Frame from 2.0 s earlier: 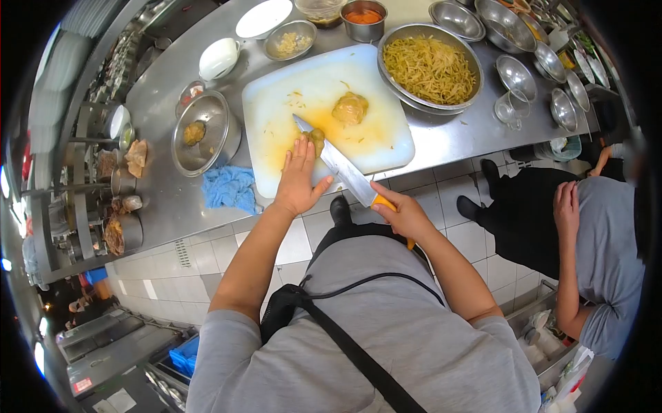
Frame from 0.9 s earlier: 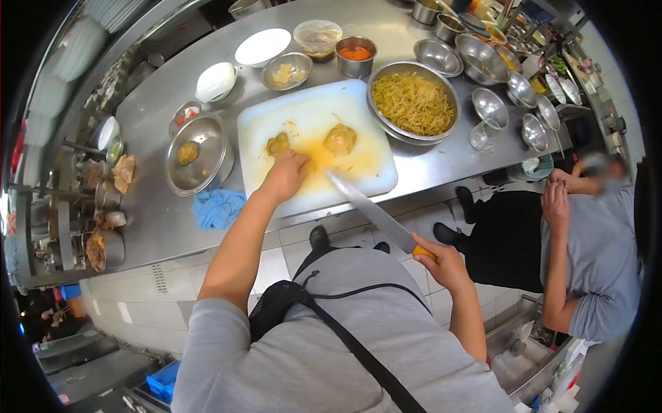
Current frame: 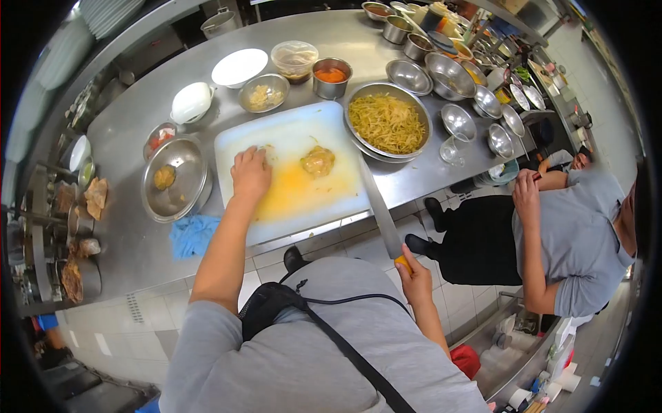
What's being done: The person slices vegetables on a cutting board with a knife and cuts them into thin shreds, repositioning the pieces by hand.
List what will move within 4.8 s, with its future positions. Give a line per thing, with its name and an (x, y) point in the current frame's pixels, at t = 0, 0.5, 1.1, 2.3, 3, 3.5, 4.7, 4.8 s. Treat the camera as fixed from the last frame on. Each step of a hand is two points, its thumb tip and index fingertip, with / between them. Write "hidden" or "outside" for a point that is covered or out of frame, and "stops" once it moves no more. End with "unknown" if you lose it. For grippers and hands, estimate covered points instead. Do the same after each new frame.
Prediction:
chef's knife with orange handle: (386, 223) (337, 225) (334, 227) (322, 219) (320, 216) (324, 221) (304, 223) (312, 239)
yellow-green pickled vegetable chunk: (255, 159) (279, 195) (276, 194) (282, 193) (281, 193) (283, 190) (274, 185) (263, 178)
left hand: (269, 163)/(264, 146) (294, 205)/(278, 176) (306, 211)/(279, 179) (306, 210)/(280, 180) (308, 211)/(279, 177) (304, 217)/(281, 183) (300, 209)/(271, 175) (289, 196)/(263, 166)
right hand: (395, 264)/(402, 244) (361, 252)/(357, 230) (351, 247)/(345, 226) (342, 243)/(340, 220) (342, 244)/(340, 223) (343, 244)/(340, 223) (320, 241)/(317, 218) (334, 258)/(327, 234)

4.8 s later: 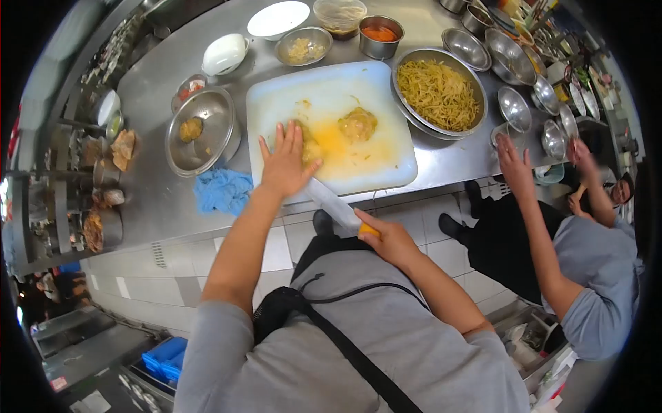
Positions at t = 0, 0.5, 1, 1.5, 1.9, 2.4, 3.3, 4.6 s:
chef's knife with orange handle: (339, 210) (414, 202) (414, 202) (413, 199) (379, 200) (359, 185) (360, 184) (362, 206)
yellow-green pickled vegetable chunk: (294, 136) (291, 125) (291, 128) (291, 129) (312, 157) (312, 161) (312, 158) (310, 155)
left hand: (321, 159)/(295, 124) (310, 146)/(311, 134) (340, 142)/(342, 130) (306, 135)/(299, 117) (328, 167)/(308, 136) (340, 184)/(319, 145) (341, 185)/(319, 145) (332, 185)/(312, 146)
right hand: (360, 233)/(356, 207) (420, 245)/(428, 220) (413, 243)/(427, 222) (415, 240)/(428, 219) (395, 234)/(400, 209) (374, 209)/(374, 186) (374, 211)/(376, 188) (379, 235)/(378, 210)

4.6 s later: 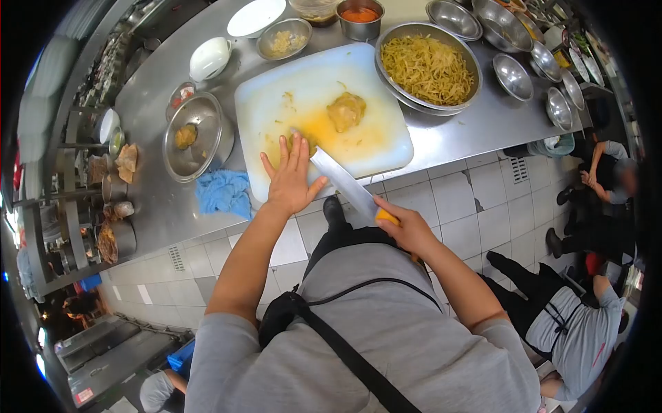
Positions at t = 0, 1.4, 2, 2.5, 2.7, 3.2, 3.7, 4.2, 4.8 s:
chef's knife with orange handle: (357, 193) (417, 193) (418, 189) (375, 185) (372, 186) (373, 187) (353, 168) (351, 177) (357, 178)
yellow-green pickled vegetable chunk: (299, 147) (264, 125) (263, 125) (306, 137) (304, 139) (301, 146) (302, 146) (299, 144) (295, 146)
left hand: (325, 175)/(301, 137) (300, 143)/(296, 139) (299, 110)/(296, 98) (306, 148)/(295, 147) (319, 156)/(304, 127) (322, 159)/(313, 129) (322, 159)/(313, 129) (324, 159)/(311, 129) (313, 162)/(306, 132)
right hand: (377, 221)/(375, 196) (427, 231)/(435, 206) (421, 228)/(434, 205) (398, 221)/(402, 194) (392, 215)/(392, 190) (395, 216)/(393, 192) (373, 194)/(372, 171) (372, 204)/(370, 181) (383, 204)/(379, 182)

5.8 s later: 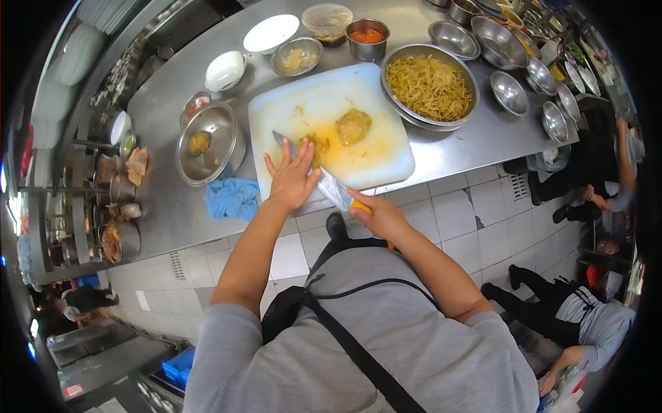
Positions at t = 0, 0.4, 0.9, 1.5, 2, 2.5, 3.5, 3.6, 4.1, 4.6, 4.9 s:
chef's knife with orange handle: (335, 190) (394, 208) (404, 183) (429, 191) (427, 191) (415, 181) (420, 187) (419, 188) (402, 187) (404, 191) (403, 185)
yellow-green pickled vegetable chunk: (305, 151) (296, 151) (286, 146) (283, 153) (281, 159) stops
small pickled vegetable scrap: (364, 180) (377, 188) (396, 156) (428, 168) (425, 165) (409, 154) (418, 162) (419, 163) (390, 158) hidden hidden
left hand: (319, 169)/(310, 142) (313, 164)/(304, 142) (296, 147)/(300, 137) (315, 146)/(315, 138) (332, 125)/(324, 115) (352, 122)/(346, 118) (348, 115)/(343, 101) (341, 124)/(337, 112) (387, 159)/(393, 147) (341, 165)/(337, 162) (280, 200)/(276, 198)
right hand: (355, 212)/(353, 194) (423, 235)/(417, 212) (422, 221)/(427, 195) (436, 236)/(446, 215) (435, 235)/(448, 212) (426, 223)/(436, 199) (428, 230)/(440, 207) (427, 232)/(438, 210) (415, 228)/(424, 203) stops

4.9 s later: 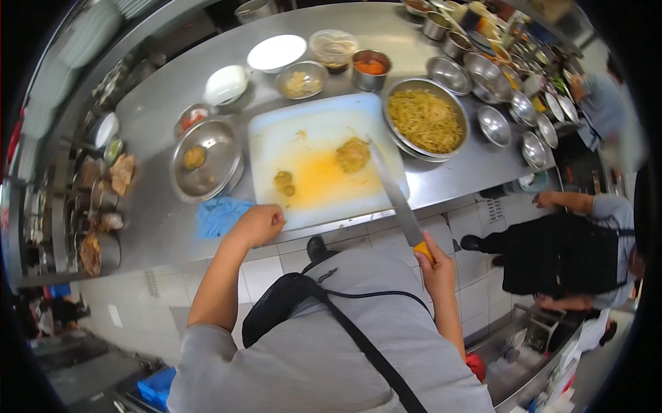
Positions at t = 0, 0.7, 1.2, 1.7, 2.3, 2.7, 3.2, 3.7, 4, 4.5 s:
chef's knife with orange handle: (402, 212) (393, 207) (367, 216) (355, 215) (345, 215) (341, 216) (350, 228) (341, 222) (353, 240) (386, 230)
yellow-green pickled vegetable chunk: (284, 183) (284, 183) (284, 183) (303, 185) (300, 188) (299, 189) (297, 191) (293, 185) stops
left hand: (281, 222)/(277, 220) (266, 304)/(265, 309) (286, 224)/(284, 220) (310, 198)/(298, 173) unknown
right hand: (415, 252)/(422, 230) (411, 243)/(417, 220) (392, 245)/(393, 221) (375, 240)/(373, 219) (367, 240)/(363, 220) (362, 240)/(358, 220) (373, 255)/(371, 235) (364, 245)/(361, 224) (384, 264)/(378, 243) (411, 261)/(411, 239)

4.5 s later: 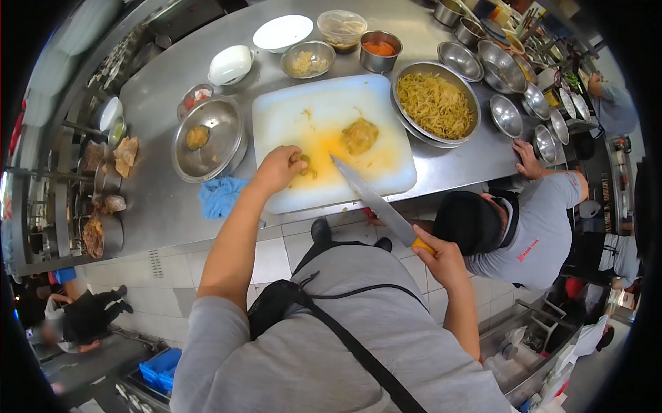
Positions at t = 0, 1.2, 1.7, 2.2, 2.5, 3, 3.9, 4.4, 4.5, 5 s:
chef's knife with orange handle: (391, 216) (422, 223) (421, 219) (421, 220) (419, 222) (405, 200) (431, 212) (383, 161) stops
yellow-green pickled vegetable chunk: (300, 162) (272, 167) stops
stack of pickled vegetable slices: (359, 136) (359, 136) (359, 136) (359, 136) (359, 136) (363, 135) (349, 146) stops
left hand: (301, 164)/(299, 152) (321, 148)/(319, 138) (301, 180)/(300, 176) (309, 116)/(314, 109) (302, 147)/(302, 148) (372, 132)/(369, 118) (360, 157)/(363, 133) (348, 136)/(347, 132) stops
right hand: (415, 249)/(416, 226) (431, 263)/(443, 243) (432, 259)/(442, 238) (430, 261)/(441, 240) (426, 265)/(438, 246) (414, 236)/(421, 217) (444, 257)/(454, 238) (399, 196)/(403, 182) (397, 189)/(404, 177) (402, 188)/(410, 181)

